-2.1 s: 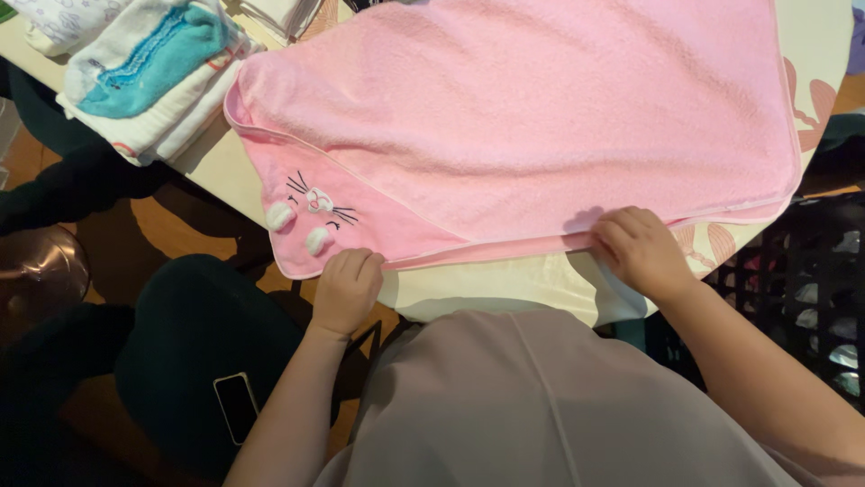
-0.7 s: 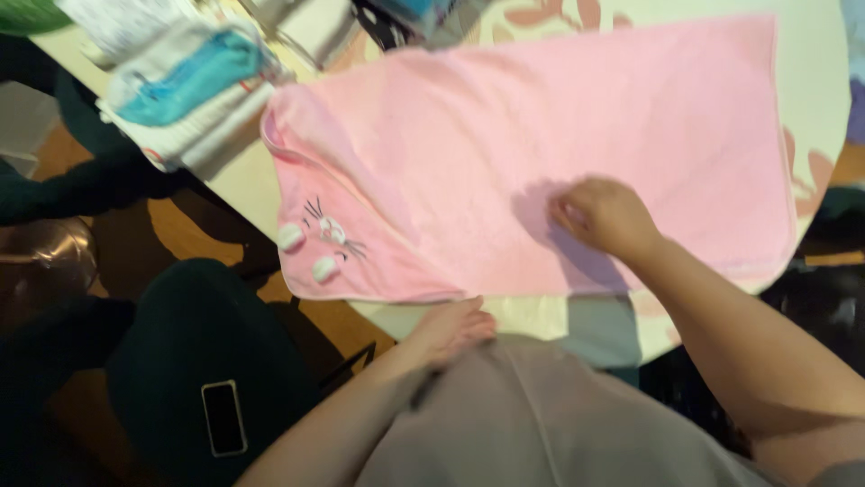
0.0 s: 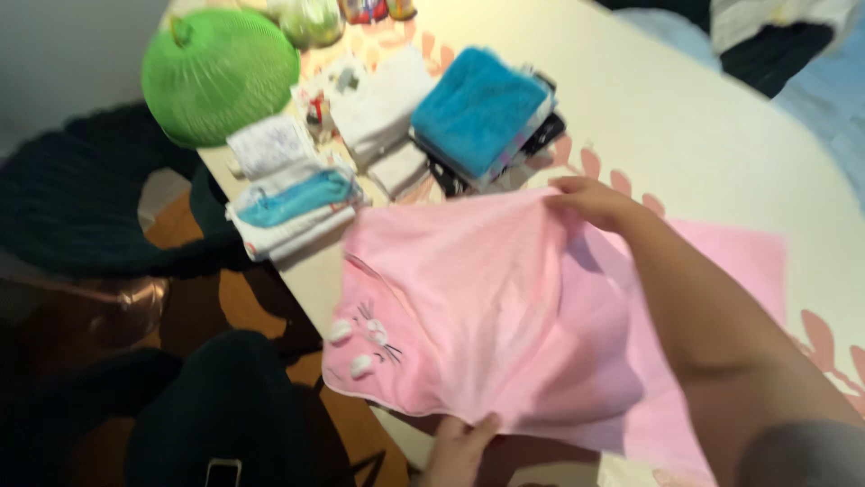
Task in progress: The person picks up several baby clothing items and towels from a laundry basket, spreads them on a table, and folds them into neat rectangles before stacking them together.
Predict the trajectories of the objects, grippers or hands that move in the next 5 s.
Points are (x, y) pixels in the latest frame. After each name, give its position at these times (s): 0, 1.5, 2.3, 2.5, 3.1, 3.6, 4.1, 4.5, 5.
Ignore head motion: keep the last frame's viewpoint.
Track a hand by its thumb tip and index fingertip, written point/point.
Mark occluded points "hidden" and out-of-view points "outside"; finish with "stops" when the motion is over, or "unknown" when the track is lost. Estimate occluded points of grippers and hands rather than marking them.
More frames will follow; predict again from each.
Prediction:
pink hooded baby towel with animal face: (541, 318) (641, 393) (622, 430) (615, 427) (626, 420) (638, 407) (630, 395) (631, 388) (620, 389)
left hand: (494, 415)/(493, 393) (474, 383)/(481, 348) (531, 308)/(521, 297) (542, 277)/(550, 289) (576, 265)/(581, 276) (574, 255)/(575, 249) (563, 237)/(552, 217) (519, 314)/(514, 300) (478, 378)/(469, 357)
right hand: (549, 202)/(545, 199) outside (803, 468)/(830, 480) (802, 430)/(831, 447) (858, 432)/(846, 433) outside (832, 369)/(863, 369) (766, 466)/(823, 465) outside

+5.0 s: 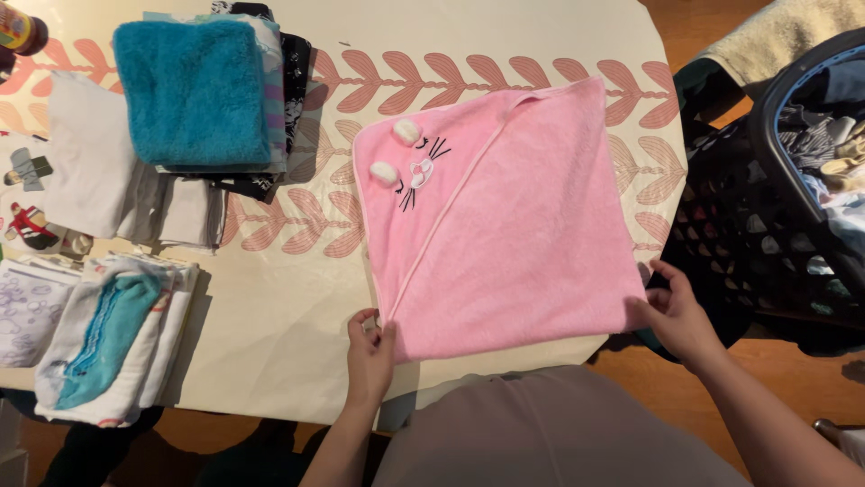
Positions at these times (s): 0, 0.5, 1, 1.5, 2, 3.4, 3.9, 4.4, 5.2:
pink hooded baby towel with animal face: (497, 227) (497, 244) (508, 260) (518, 154) (509, 267) (485, 219) (486, 223) (495, 229) (499, 259)
left hand: (393, 325)/(373, 313) (409, 360)/(375, 322) (396, 189)/(392, 200) (356, 123)/(348, 86) (378, 367)/(395, 352) (364, 227)/(361, 227) (479, 240)/(462, 195) (502, 191)/(487, 161) (498, 221)/(492, 191)
right hand: (633, 302)/(657, 268) (638, 326)/(632, 315) (592, 152)/(621, 137) (713, 73)/(715, 64) (658, 324)/(648, 308) (593, 168)/(605, 165) (508, 251)/(510, 203) (609, 245)/(623, 241) (535, 325)/(525, 314)

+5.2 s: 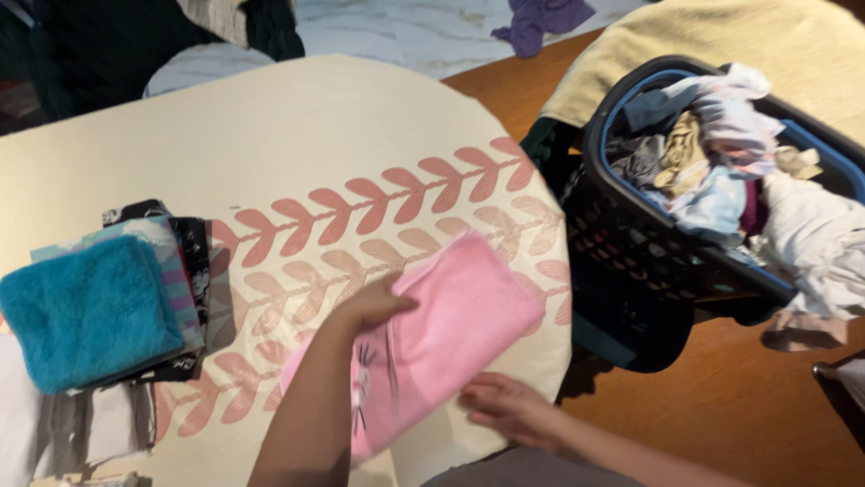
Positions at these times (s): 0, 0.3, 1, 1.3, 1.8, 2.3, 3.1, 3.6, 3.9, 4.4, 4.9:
pink hooded baby towel with animal face: (432, 338) (425, 357) (467, 363) (455, 335) (444, 315) (418, 315) (59, 285) (90, 261) (119, 259) (116, 314) (116, 314)
beige and white striped baby shirt: (818, 250) (818, 250) (818, 250) (818, 250) (818, 250) (818, 250) (818, 250) (818, 250) (818, 250) (818, 250) (818, 270)
left hand: (417, 305)/(406, 275) (401, 310)/(406, 287) (430, 451)/(441, 438) (417, 367)/(416, 355) (402, 327)/(398, 337) (366, 326)/(374, 308) (30, 282)/outside (105, 275)/(72, 246) (136, 277)/(94, 252) (320, 312)/(294, 276) (672, 353)/(660, 335)
right hand: (485, 395)/(475, 384) (468, 343)/(459, 323) (541, 414)/(512, 401) (501, 340)/(493, 331) (479, 332)/(484, 290) (429, 379)/(407, 311) (121, 255)/(128, 214) (96, 277)/(91, 236) (105, 285)/(97, 237) (488, 340)/(514, 300) (733, 303)/(736, 294)

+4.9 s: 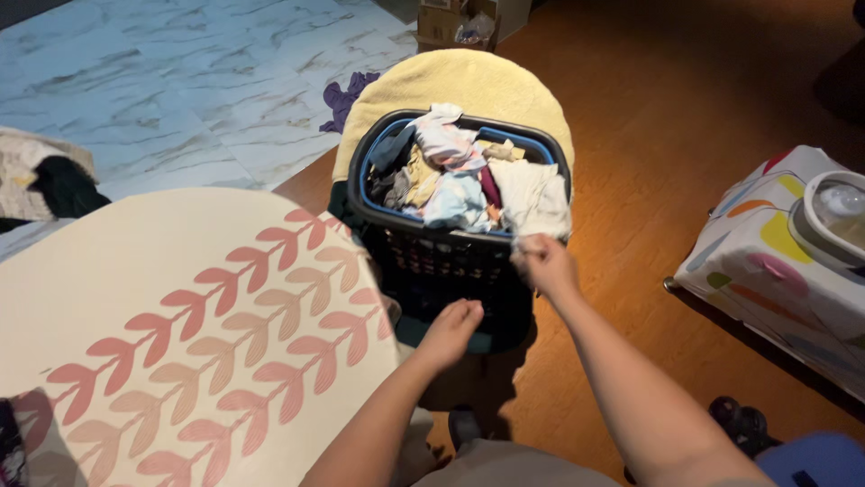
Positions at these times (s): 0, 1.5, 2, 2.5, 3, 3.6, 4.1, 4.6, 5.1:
beige and white striped baby shirt: (534, 206) (388, 350) (421, 373) (516, 377) (488, 348) (475, 366) (375, 396) (318, 426) (217, 306)
left hand: (479, 306)/(478, 299) (379, 344)/(398, 335) (396, 323)/(421, 312) (554, 472)/(589, 449) (536, 434)/(543, 418) (337, 270)/(327, 243) (323, 362)/(327, 322) outside (231, 422)/(192, 410)
right hand: (520, 254)/(523, 247) (432, 352)/(435, 330) (495, 361)/(494, 345) (482, 288)/(464, 280) (401, 297)/(407, 277) (517, 232)/(500, 230) (480, 234)/(458, 239) (431, 232)/(424, 231) (347, 370)/(336, 341)

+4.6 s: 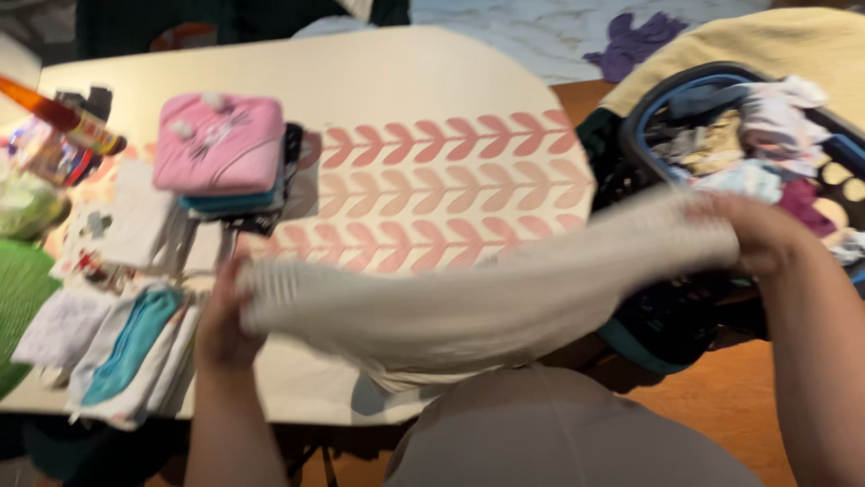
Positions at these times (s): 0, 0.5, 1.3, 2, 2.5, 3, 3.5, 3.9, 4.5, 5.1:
beige and white striped baby shirt: (480, 304) (455, 165) (505, 241) outside outside outside (623, 271) (541, 131) (433, 197) (421, 198)
left hand: (244, 298)/(247, 262) (416, 258)/(396, 231) (428, 285)/(434, 272) (599, 329)/(613, 322) (562, 369)/(564, 364) (560, 301)/(555, 301) (435, 138)/(444, 129) (321, 42)/(310, 24) (412, 319)/(415, 295) (392, 330)/(393, 317)
right hand: (687, 212)/(673, 207) (514, 281)/(517, 252) (695, 278)/(686, 278) outside outside outside outside (827, 275)/(815, 228) (493, 304)/(496, 279) (561, 223)/(569, 217)

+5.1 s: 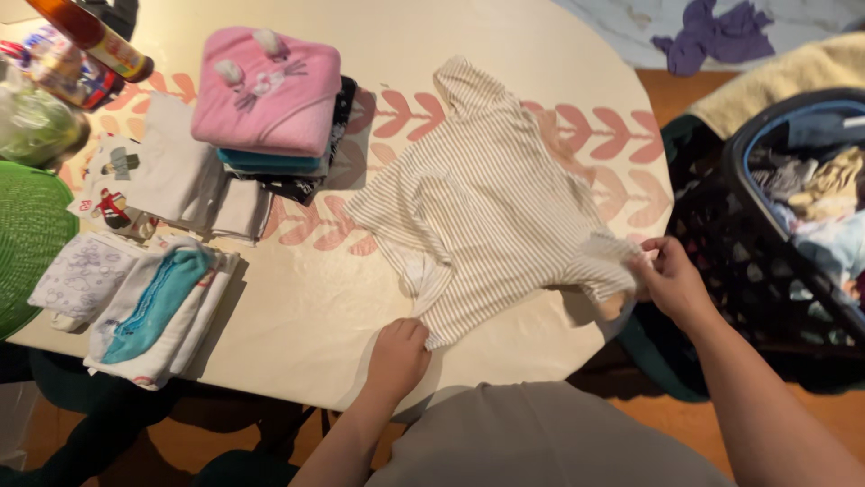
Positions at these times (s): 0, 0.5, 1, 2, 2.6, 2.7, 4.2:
beige and white striped baby shirt: (480, 210) (488, 294) (486, 304) (471, 232) (501, 104) (503, 123) (472, 249)
left hand: (422, 347)/(425, 333) (329, 286)/(364, 275) (372, 318)/(377, 302) (269, 202)/(255, 189) (289, 145)/(247, 99) (306, 181)/(263, 133) (439, 333)/(415, 291)
right hand: (631, 260)/(639, 252) (651, 195)/(622, 191) (581, 307)/(590, 316) (722, 133)/(745, 100) (718, 34)/(753, 5) (696, 86)/(724, 62) (501, 297)/(492, 266)

